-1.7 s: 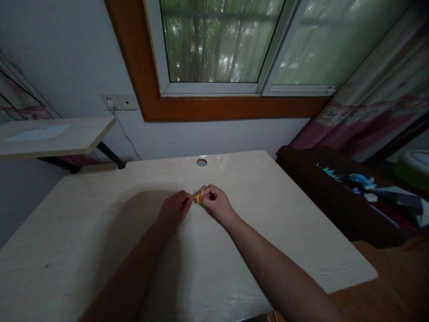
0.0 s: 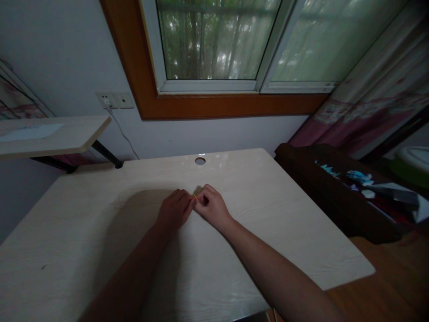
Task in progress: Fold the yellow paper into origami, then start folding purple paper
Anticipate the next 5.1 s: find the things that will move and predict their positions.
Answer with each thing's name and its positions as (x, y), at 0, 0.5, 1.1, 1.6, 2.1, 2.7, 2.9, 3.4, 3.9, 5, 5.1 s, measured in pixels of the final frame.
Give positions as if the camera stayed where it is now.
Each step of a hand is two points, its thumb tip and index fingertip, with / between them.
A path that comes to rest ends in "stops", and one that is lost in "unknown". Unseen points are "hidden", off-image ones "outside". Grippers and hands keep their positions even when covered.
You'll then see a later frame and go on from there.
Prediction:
right hand: (196, 200)/(199, 203) (194, 197)/(194, 198) (192, 200)/(193, 201) (194, 198)/(194, 202) (196, 195)/(196, 198) (193, 198)/(193, 199) (194, 197)/(194, 199) (197, 194)/(198, 196) (197, 194)/(199, 196) (198, 196)/(194, 196) (199, 195)/(194, 195)

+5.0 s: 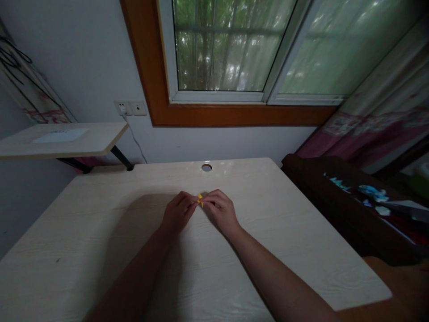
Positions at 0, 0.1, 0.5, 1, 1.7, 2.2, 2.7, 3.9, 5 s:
left hand: (196, 204)/(199, 202) (196, 205)/(198, 201) (195, 203)/(195, 201) (195, 201)/(189, 192) (196, 203)/(192, 195) (195, 201)/(191, 196) (196, 202)/(192, 197) (196, 201)/(196, 199) (200, 205)/(197, 201)

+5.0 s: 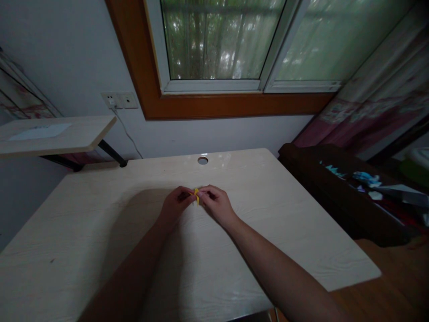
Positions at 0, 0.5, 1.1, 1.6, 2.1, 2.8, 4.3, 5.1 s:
left hand: (196, 198)/(193, 195) (193, 194)/(188, 189) stops

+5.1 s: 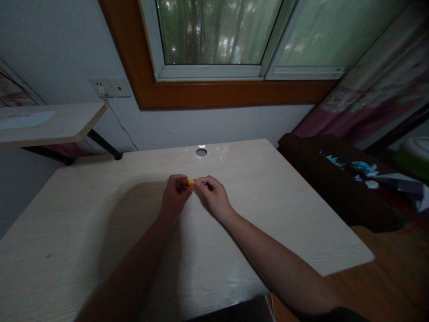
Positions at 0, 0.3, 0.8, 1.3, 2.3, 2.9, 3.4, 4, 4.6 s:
left hand: (194, 187)/(185, 179) (194, 187)/(185, 179) (196, 189)/(185, 183) (198, 190)/(186, 186) (193, 189)/(185, 181) (192, 188)/(194, 183) (192, 188)/(192, 189) (193, 192)/(195, 194) (194, 192)/(195, 194)
right hand: (198, 184)/(196, 185) (197, 183)/(195, 185) (200, 183)/(199, 185) (203, 181)/(202, 184) (199, 189)/(193, 187) (199, 185)/(195, 186) (197, 188)/(195, 189) (197, 193)/(198, 193) (196, 193)/(198, 197)

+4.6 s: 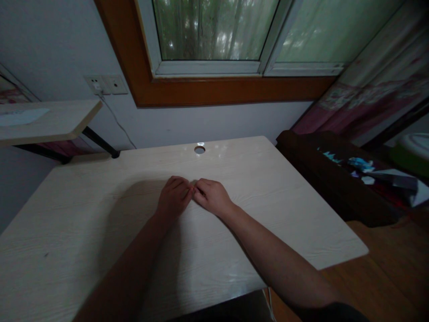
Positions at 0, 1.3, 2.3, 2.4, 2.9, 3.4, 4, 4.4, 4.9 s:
left hand: (192, 189)/(193, 192) (192, 188)/(192, 191) (191, 188)/(193, 189) (192, 189)/(193, 190) (191, 187)/(191, 188) (192, 186)/(192, 187) (190, 185)/(191, 185) stops
right hand: (194, 191)/(196, 194) (193, 191)/(196, 192) (197, 187)/(195, 189) (197, 187)/(195, 189) (196, 186)/(195, 187) stops

